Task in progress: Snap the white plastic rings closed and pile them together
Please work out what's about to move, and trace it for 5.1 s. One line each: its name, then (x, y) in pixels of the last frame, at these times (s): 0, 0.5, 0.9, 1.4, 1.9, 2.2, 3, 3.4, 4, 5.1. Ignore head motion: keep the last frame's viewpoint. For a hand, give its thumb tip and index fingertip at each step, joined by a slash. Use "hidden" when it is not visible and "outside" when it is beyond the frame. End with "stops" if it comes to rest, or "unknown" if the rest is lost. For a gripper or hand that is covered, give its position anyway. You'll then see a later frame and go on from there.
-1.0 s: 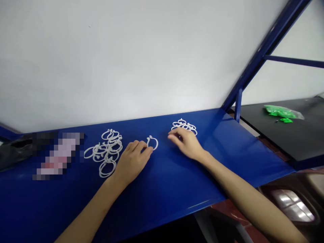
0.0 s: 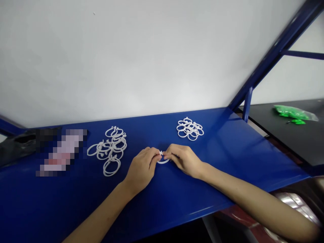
white plastic ring: (163, 158) (163, 160) (182, 138) (183, 138) hidden hidden (183, 137) (183, 137) hidden hidden
white plastic ring: hidden hidden hidden hidden (130, 139) (134, 138) (160, 150) (162, 156) (178, 134) (175, 134)
white plastic ring: hidden hidden hidden hidden hidden hidden (131, 140) (131, 140) hidden (149, 146)
left hand: (158, 154)/(160, 158) (160, 156)/(162, 161) (144, 144)/(143, 139) (127, 144)/(125, 137) (129, 140)/(130, 137) (128, 137)/(130, 135) (161, 156)/(162, 156) (158, 151)/(159, 155) (144, 142)/(143, 134) (146, 141)/(147, 138)
right hand: (167, 155)/(165, 160) (167, 156)/(166, 159) (181, 134)/(179, 135) (184, 132)/(180, 130) (176, 139)/(171, 138) (169, 147)/(164, 142) (165, 157)/(163, 153) (167, 152)/(164, 155) (174, 136)/(175, 133) (155, 147)/(156, 141)

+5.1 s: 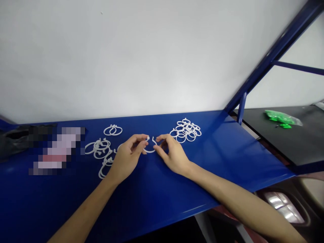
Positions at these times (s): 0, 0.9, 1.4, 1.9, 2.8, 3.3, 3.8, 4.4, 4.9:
white plastic ring: (149, 145) (179, 128) (181, 127) hidden hidden hidden hidden hidden hidden
white plastic ring: hidden (127, 149) (134, 146) (150, 151) (151, 155) (174, 124) stops
white plastic ring: hidden hidden hidden hidden hidden (138, 151) (138, 151) (154, 150) (156, 157)
left hand: (147, 140)/(147, 137) (128, 143)/(137, 135) (133, 141)/(133, 140) (147, 147)/(146, 144) (148, 146)/(151, 147) (137, 142)/(139, 138) (137, 146)/(137, 145) (149, 147)/(149, 148) (152, 152)/(153, 158)
right hand: (155, 147)/(156, 140) (176, 126)/(176, 129) (181, 123)/(181, 125) (154, 148)/(154, 149) (154, 153)/(155, 157) (177, 121)/(177, 123) (181, 120)/(182, 122) (157, 147)/(156, 145) (161, 153)/(159, 159)

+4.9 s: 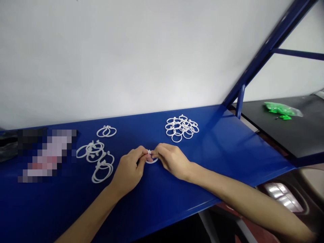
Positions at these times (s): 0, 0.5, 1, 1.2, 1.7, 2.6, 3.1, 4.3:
white plastic ring: (151, 157) (151, 156) (186, 137) (187, 137) (188, 139) stops
white plastic ring: (103, 171) (103, 171) (103, 171) (103, 171) (103, 171) (95, 166) (145, 149) (188, 127)
left hand: (147, 153)/(149, 159) (148, 152)/(149, 157) (110, 159)/(119, 151) (114, 156)/(119, 153) (108, 154)/(112, 150) (96, 158)/(100, 152) (142, 144)/(142, 137) (111, 167)/(116, 153)
right hand: (157, 153)/(155, 159) (156, 154)/(152, 158) (185, 132)/(183, 134) (186, 133)/(183, 134) (187, 133)/(184, 133) (149, 164)/(148, 162) (146, 149)/(145, 144) (191, 127)/(187, 128)

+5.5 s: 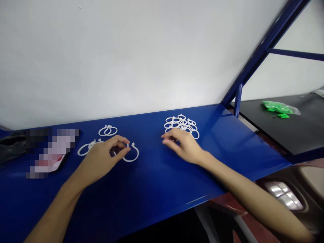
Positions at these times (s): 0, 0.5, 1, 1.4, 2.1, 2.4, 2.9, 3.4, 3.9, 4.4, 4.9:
white plastic ring: (130, 153) (145, 154) (155, 144) (196, 126) (195, 129) (195, 128) hidden hidden hidden hidden hidden
white plastic ring: (108, 157) (108, 157) (108, 157) (108, 157) (108, 157) (109, 156) (139, 153) (147, 156) (140, 156) (175, 116) (176, 116)
left hand: (130, 147)/(128, 144) (146, 149)/(144, 151) (143, 148)/(145, 143) (111, 145)/(119, 139) (107, 151)/(119, 145) (112, 147)/(115, 147) (139, 148)/(137, 142) (144, 151)/(147, 155) (143, 149)/(147, 141) (117, 137)/(116, 127) (119, 139)/(120, 135)
right hand: (164, 142)/(162, 140) (152, 154)/(151, 157) (162, 142)/(161, 143) (198, 129)/(200, 130) (200, 130)/(199, 129) (199, 126)/(197, 126) (141, 152)/(139, 147) (150, 154)/(147, 156) (150, 154)/(143, 152) (180, 115)/(179, 115) (182, 116)/(181, 115)

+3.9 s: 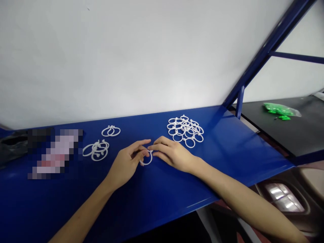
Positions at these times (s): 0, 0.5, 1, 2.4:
white plastic ring: (146, 157) (179, 117) stops
white plastic ring: (114, 132) (114, 132) (117, 136) (150, 154)
left hand: (147, 149)/(150, 142) (121, 137)/(119, 128) (122, 140)/(123, 136) (147, 148)/(150, 150)
right hand: (155, 155)/(148, 152) (183, 116)/(182, 116) (185, 117)/(184, 117) (153, 152)/(151, 156)

